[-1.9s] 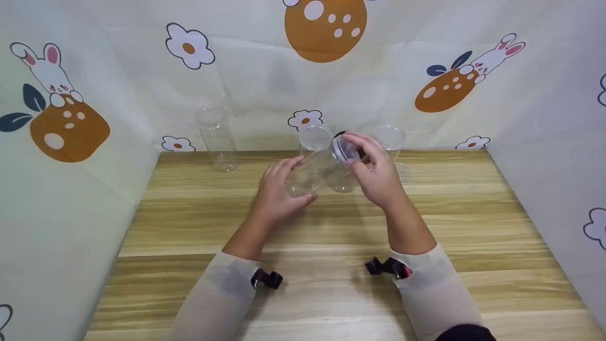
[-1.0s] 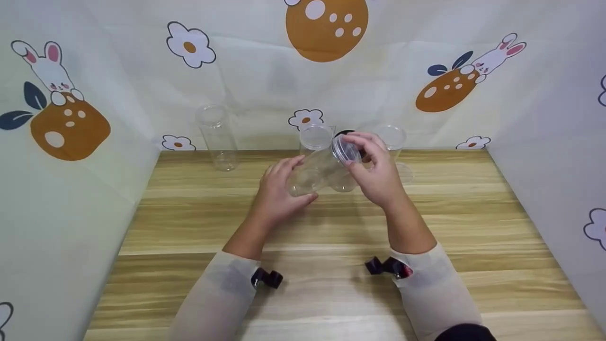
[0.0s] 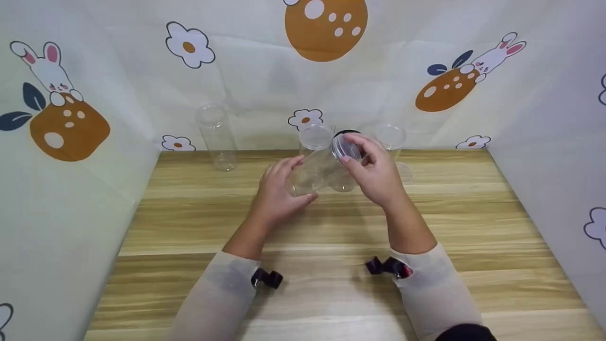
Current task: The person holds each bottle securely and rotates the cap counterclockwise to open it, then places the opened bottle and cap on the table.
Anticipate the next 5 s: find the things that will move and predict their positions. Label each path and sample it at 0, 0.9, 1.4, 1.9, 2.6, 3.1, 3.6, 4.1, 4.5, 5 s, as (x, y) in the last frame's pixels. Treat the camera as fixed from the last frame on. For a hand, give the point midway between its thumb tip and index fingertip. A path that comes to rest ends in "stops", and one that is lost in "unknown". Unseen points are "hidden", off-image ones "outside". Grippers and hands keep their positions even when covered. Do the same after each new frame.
tall clear plastic bottle: (317, 170) (317, 170) (316, 170) (284, 154) (260, 146) (258, 142) (258, 139) stops
clear plastic screw cap: (347, 149) (346, 149) (348, 147) (365, 144) (422, 153) (435, 162) (432, 171) stops
left hand: (307, 178) (307, 178) (306, 178) (281, 167) (258, 158) (255, 155) (255, 153) (250, 153) (247, 150) (265, 163)
right hand: (339, 150) (341, 148) (341, 150) (362, 138) (423, 147) (434, 159) (433, 169) (429, 173) (428, 156) (418, 145)

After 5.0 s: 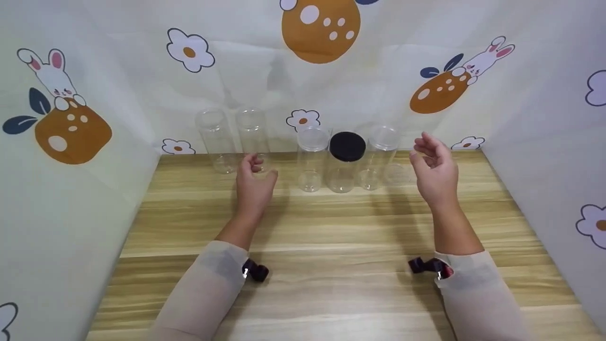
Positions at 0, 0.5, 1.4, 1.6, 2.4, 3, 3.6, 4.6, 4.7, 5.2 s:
clear plastic screw cap: (312, 139) (312, 139) (308, 138) (307, 140) (343, 147) stops
left hand: (264, 165) (292, 173) (302, 170) (298, 171) (308, 175) stops
right hand: (412, 145) (387, 144) (369, 141) (369, 140) (342, 143) (335, 152) stops

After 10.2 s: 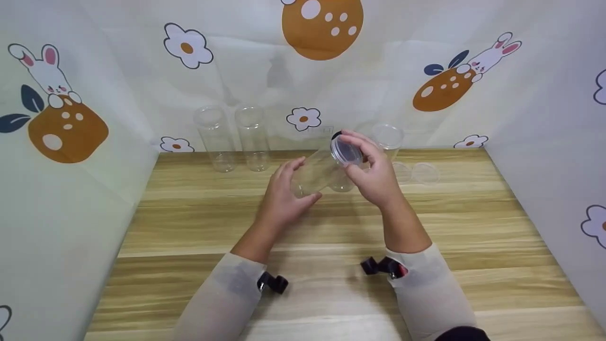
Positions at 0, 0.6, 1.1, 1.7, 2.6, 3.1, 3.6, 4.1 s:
tall clear plastic bottle: (319, 170) (319, 170) (319, 171) (318, 171) (318, 171) (318, 171) (308, 163) (293, 152)
clear plastic screw cap: (347, 151) (346, 150) (346, 150) (346, 150) (346, 150) (347, 149) (359, 146) (408, 152)
left hand: (310, 179) (310, 178) (309, 178) (309, 178) (309, 178) (308, 178) (299, 173) (287, 164)
right hand: (338, 154) (338, 149) (338, 153) (338, 148) (338, 148) (337, 150) (355, 143) (406, 153)

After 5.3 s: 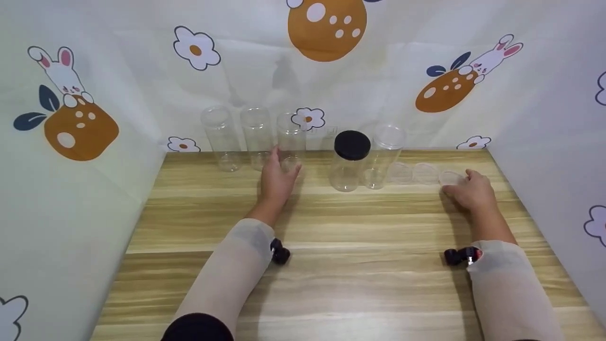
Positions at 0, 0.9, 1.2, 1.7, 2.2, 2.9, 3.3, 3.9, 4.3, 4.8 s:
wide clear plastic jar: (347, 169) (347, 169) (347, 169) (347, 169) (348, 168) (338, 169) (334, 172) stops
left hand: (285, 157) (280, 159) (294, 167) (327, 172) (340, 168) (331, 174) (327, 178) stops
right hand: (453, 181) (427, 150) (413, 151) (394, 147) (382, 145) (374, 143) (358, 147) (344, 153) (344, 160) (345, 153)

